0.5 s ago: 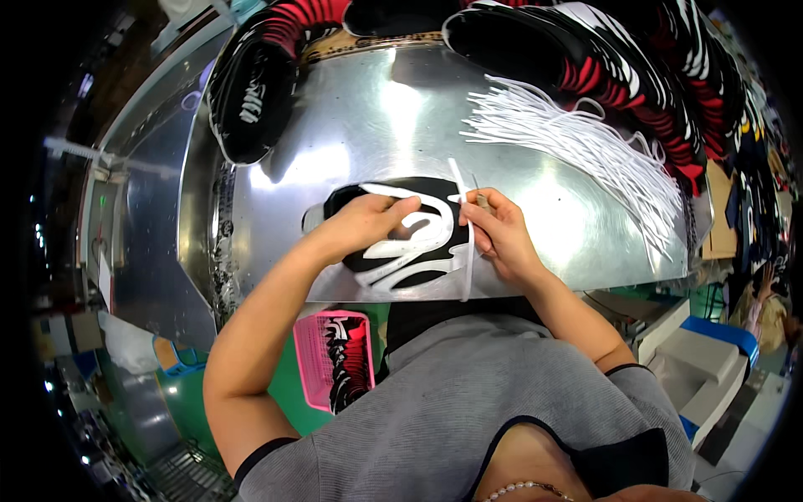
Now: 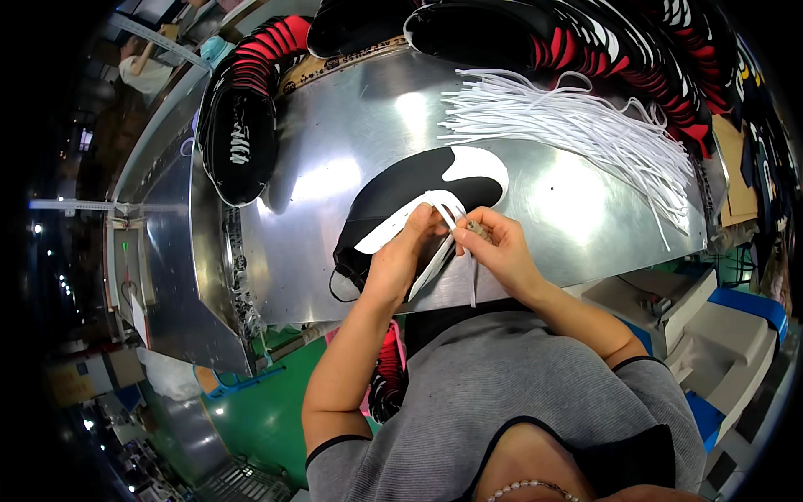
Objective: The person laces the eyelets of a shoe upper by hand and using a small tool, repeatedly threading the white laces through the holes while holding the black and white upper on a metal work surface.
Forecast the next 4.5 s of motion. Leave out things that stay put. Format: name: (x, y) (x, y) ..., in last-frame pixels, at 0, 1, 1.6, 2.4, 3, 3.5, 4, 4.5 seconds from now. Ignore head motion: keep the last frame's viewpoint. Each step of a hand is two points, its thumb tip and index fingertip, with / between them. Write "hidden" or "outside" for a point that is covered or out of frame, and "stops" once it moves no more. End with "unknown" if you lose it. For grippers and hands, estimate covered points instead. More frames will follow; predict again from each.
black and white shoe upper: (414, 216) (409, 244) (421, 215) (380, 153) (437, 225) (437, 224) (438, 218) (412, 236)
white shoelace: (459, 230) (437, 247) (462, 251) (454, 225) (475, 213) (465, 215) (461, 208) (454, 242)
small lacing hook tool: (476, 228) hidden (511, 169) (545, 328) (488, 172) (492, 237) (487, 230) (501, 219)
left hand: (424, 205)/(445, 211) (442, 243)/(441, 224) (428, 233)/(425, 223) (390, 207)/(383, 194) (462, 236)/(449, 224) (462, 220)/(439, 233) (460, 243)/(461, 226) (440, 278)/(457, 259)
right hand: (456, 234)/(455, 236) (445, 229)/(452, 212) (480, 180)/(489, 159) (532, 336)/(531, 330) (465, 187)/(462, 180) (494, 239)/(495, 237) (487, 238)/(489, 225) (553, 235)/(553, 222)

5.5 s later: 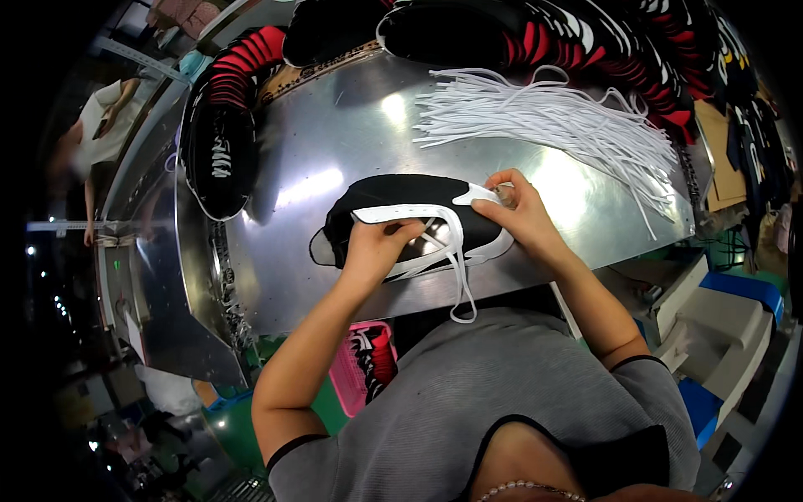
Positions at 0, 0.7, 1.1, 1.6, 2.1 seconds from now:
black and white shoe upper: (417, 226) (421, 215) (424, 217) (397, 223) (411, 226)
white shoelace: (454, 261) (391, 214) (369, 228) (495, 259) (462, 239)
small lacing hook tool: (504, 195) (525, 190) (524, 191) (502, 195) (478, 199)
left hand: (418, 230)/(418, 221) (302, 224)/(298, 229) (289, 258)/(292, 261) (467, 206)/(465, 196) (425, 192)/(434, 228)
right hand: (471, 207)/(485, 187) (497, 197)/(505, 184) (496, 200)/(513, 193) (474, 218)/(468, 212) (455, 209)/(457, 193)

